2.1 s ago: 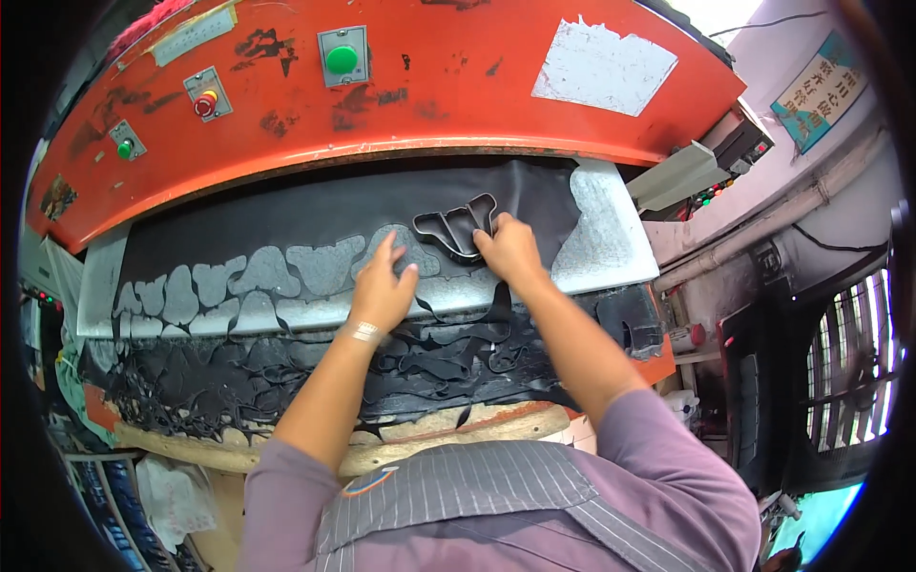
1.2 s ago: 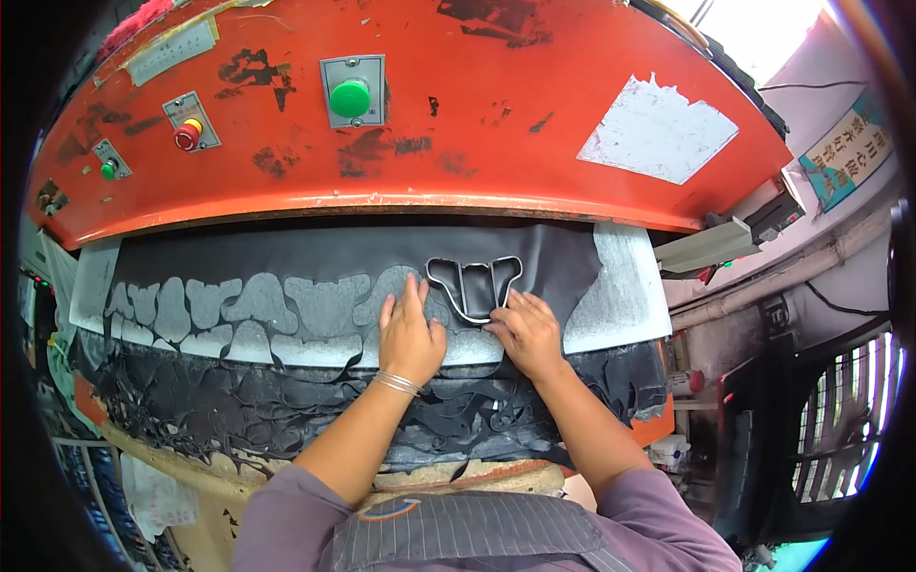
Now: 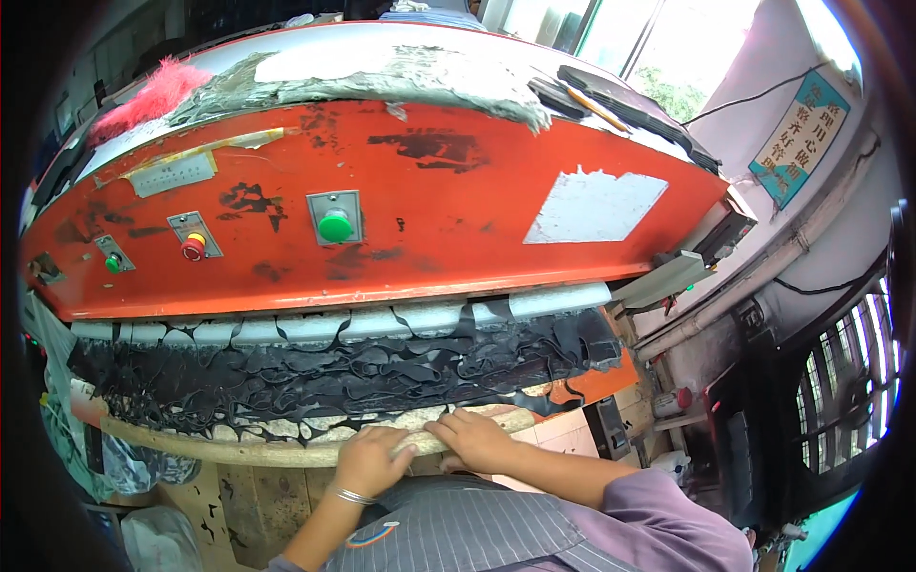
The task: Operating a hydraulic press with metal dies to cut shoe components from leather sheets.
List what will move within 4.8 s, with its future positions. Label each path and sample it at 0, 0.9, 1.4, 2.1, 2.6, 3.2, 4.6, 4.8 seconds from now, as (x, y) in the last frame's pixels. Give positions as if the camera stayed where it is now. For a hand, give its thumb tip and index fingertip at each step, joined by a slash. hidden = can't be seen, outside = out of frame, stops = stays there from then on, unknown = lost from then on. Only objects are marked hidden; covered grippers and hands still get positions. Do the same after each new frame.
metal cutting die: hidden (437, 261) (455, 361) (491, 282) (489, 287) (492, 284) hidden hidden
sliding press table with white board and wooden handle: (351, 357) (418, 346) stops
cut black leather pieces: hidden hidden (450, 356) (402, 335) stops
left hand: (403, 443)/(396, 432) (421, 345)/(422, 342) (452, 354)/(450, 343) (403, 326)/(373, 301) (459, 308)/(447, 271) (458, 305)/(447, 270) (112, 267)/(93, 259) (150, 272)/(145, 255)
right hand: (444, 458)/(435, 428) (414, 293)/(417, 261) (459, 388)/(451, 359) (492, 249)/(495, 254) (497, 325)/(512, 284) (497, 320)/(514, 287) (323, 225)/(346, 198) (347, 260)/(367, 241)

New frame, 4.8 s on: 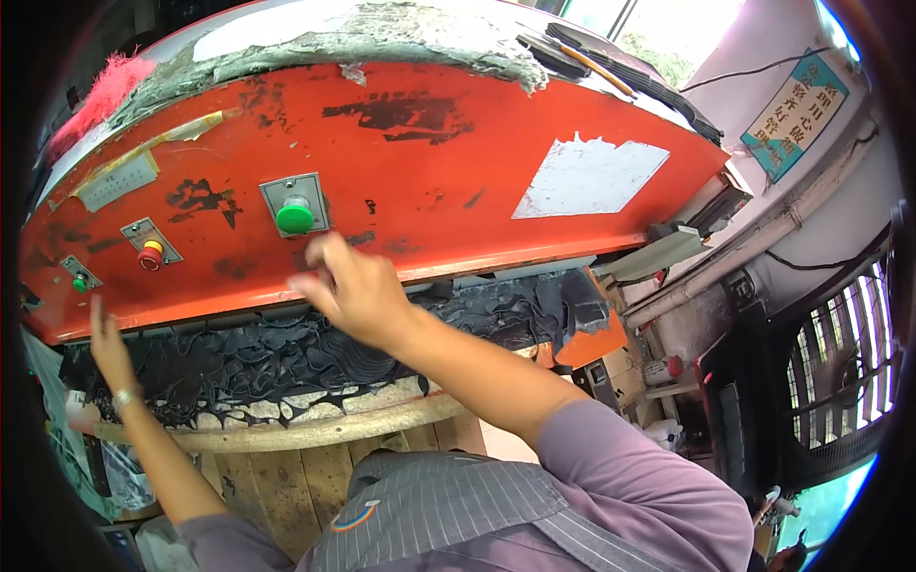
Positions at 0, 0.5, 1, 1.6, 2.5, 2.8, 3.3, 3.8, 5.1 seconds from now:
metal cutting die: hidden hidden (471, 284) (478, 404) (492, 450) (508, 437) hidden hidden (238, 412)
large black leather sheet: (308, 343) (308, 343) (308, 343) (308, 343) (308, 343) (308, 343) (308, 343) (308, 343) (268, 270)
sliding press table with white board and wooden handle: (336, 350) (357, 347) (389, 365) (289, 363) stops
cut black leather pieces: (351, 357) (351, 357) (351, 357) (351, 357) (413, 448) (439, 481) outside outside hidden
left hand: (116, 311)/(109, 292) (365, 416)/(358, 410) (396, 436)/(391, 437) (494, 416)/(468, 384) (435, 425)/(399, 409) (424, 456)/(406, 444) outside outside (130, 294)/(119, 297)
right hand: (304, 288)/(325, 263) (423, 414)/(415, 395) (449, 327)/(471, 283) (502, 448)/(478, 406) (517, 452)/(506, 432) (531, 424)/(522, 409) (441, 414)/(439, 394) (307, 429)/(293, 404) (475, 310)/(492, 324)

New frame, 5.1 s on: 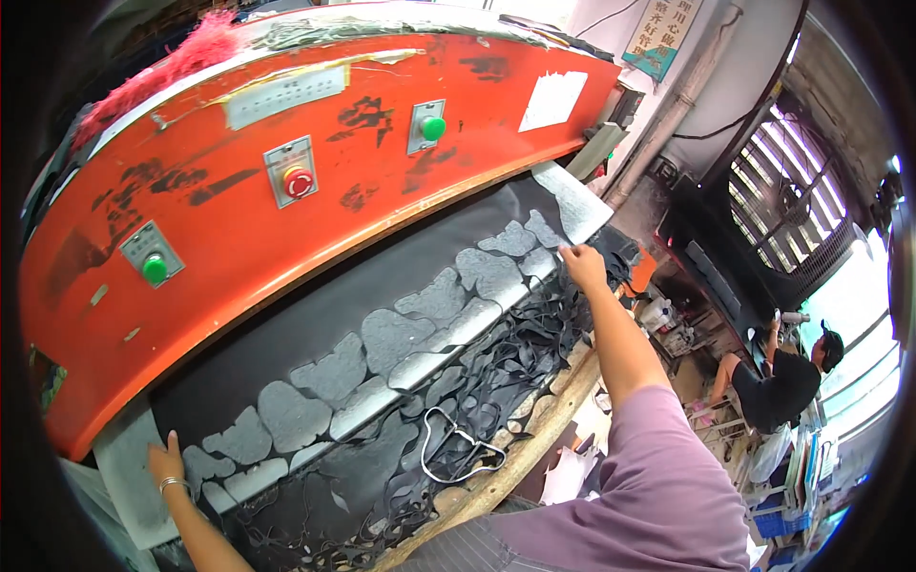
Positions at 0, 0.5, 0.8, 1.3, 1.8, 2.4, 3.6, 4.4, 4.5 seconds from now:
metal cutting die: (458, 448) (458, 448) (458, 448) (458, 448) (458, 448) (458, 448) (331, 466) (231, 463) (231, 465)
large black leather sheet: (379, 293) (386, 290) (390, 305) (387, 303) (395, 279) (392, 284) (255, 434) stops
left hand: (168, 434)/(155, 446) (153, 447)/(154, 466) (157, 478)/(162, 499) (158, 484)/(161, 502) (159, 491)/(168, 511) (162, 526)/(166, 540) outside/(229, 559) (238, 512)/(213, 499) (239, 512)/(213, 499)
right hand: (555, 249)/(565, 257) (542, 222)/(561, 234) (567, 231)/(579, 234) (427, 247)/(416, 230) (535, 182)/(551, 175) (549, 178)/(557, 174) (331, 452)/(345, 442) (273, 479)/(245, 444) (274, 477)/(244, 445)

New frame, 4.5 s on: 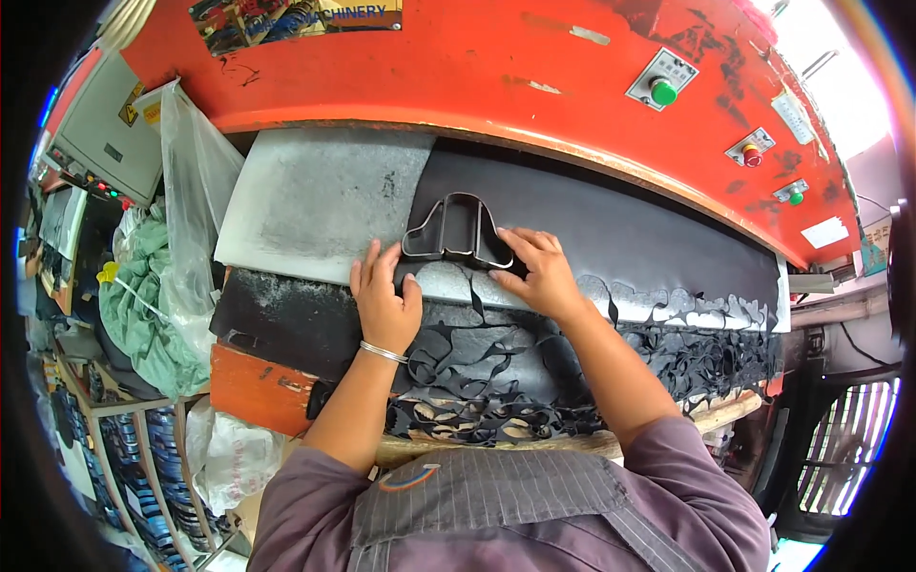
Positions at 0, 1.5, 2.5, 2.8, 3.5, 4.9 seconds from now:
metal cutting die: (458, 233) hidden (496, 281) (526, 224) (532, 239) hidden
sliding press table with white board and wooden handle: (515, 315) (541, 314) (510, 310) (510, 310) (510, 310) (539, 306)
left hand: (408, 277)/(396, 246) (534, 437)/(518, 435) (432, 392)/(415, 352) (487, 280)/(466, 227) (483, 273)/(461, 216) (543, 396)/(521, 404)
right hand: (497, 276)/(502, 229) (844, 313)/(858, 296) (484, 232)/(477, 224) (564, 219)/(562, 211) (540, 281)/(562, 242) (837, 270)/(844, 260)

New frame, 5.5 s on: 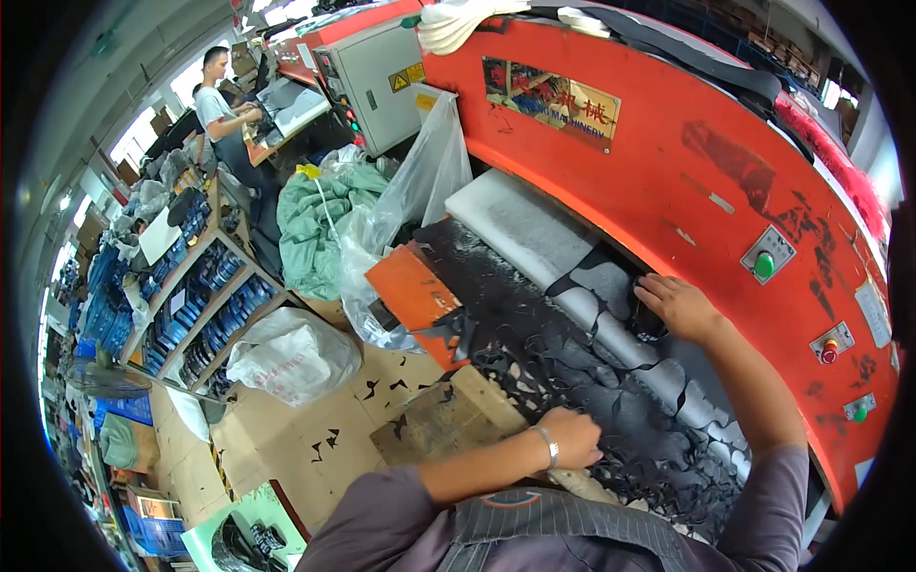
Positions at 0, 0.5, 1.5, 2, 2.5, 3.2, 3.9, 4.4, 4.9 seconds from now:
metal cutting die: (648, 310) (628, 289) (669, 316) (669, 319) (693, 333) (683, 321) (675, 313) (699, 347) (698, 348)
sliding press table with white board and wooden handle: (601, 372) (607, 389) (607, 389) (607, 389) (607, 389) (597, 390) stops
left hand: (594, 457)/(569, 457) (579, 371)/(584, 358) (623, 330)/(635, 299) (621, 325)/(632, 298) (730, 270)/(716, 270) (571, 445)/(566, 439) (539, 427)/(565, 410) (660, 345)/(671, 304) (659, 341)/(667, 301)
right hand: (658, 308)/(642, 292) (627, 290)/(625, 286) (676, 348)/(690, 336) (663, 363)/(686, 343) (853, 386)/(863, 399) (565, 473)/(586, 460) (684, 296)/(684, 293) (696, 365)/(719, 362) (681, 378)/(707, 362)

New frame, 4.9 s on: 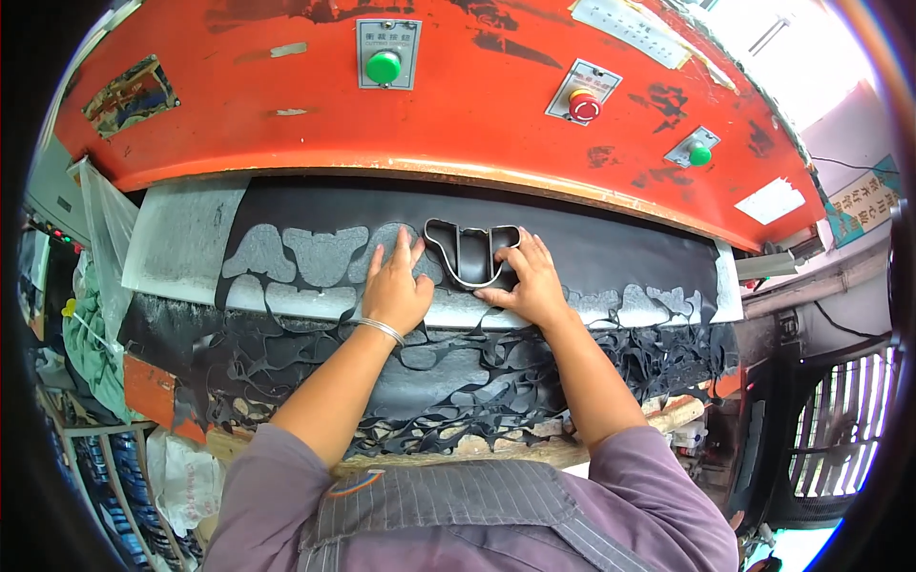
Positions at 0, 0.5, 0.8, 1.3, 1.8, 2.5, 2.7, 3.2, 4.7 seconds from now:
metal cutting die: (474, 253) (469, 274) (469, 274) (469, 274) (460, 275) (532, 259) (529, 262) (537, 263) (517, 277)
sliding press table with white board and wooden handle: (437, 332) (437, 332) (437, 332) (482, 366) (489, 342) stops
left hand: (421, 278)/(399, 229) (402, 136)/(383, 159) (462, 405)/(443, 413) (483, 466)/(472, 466) (492, 444)/(490, 404) (487, 299)/(475, 258) (481, 300)/(471, 260) (448, 247)/(437, 224) (542, 433)/(545, 395)
right hand: (480, 296)/(499, 258) (740, 174)/(769, 172) (561, 406)/(566, 360) (508, 480)/(499, 459) (447, 280)/(436, 281) (562, 298)/(569, 256) (557, 299)/(562, 259) (622, 242)/(645, 206) (503, 264)/(495, 264)

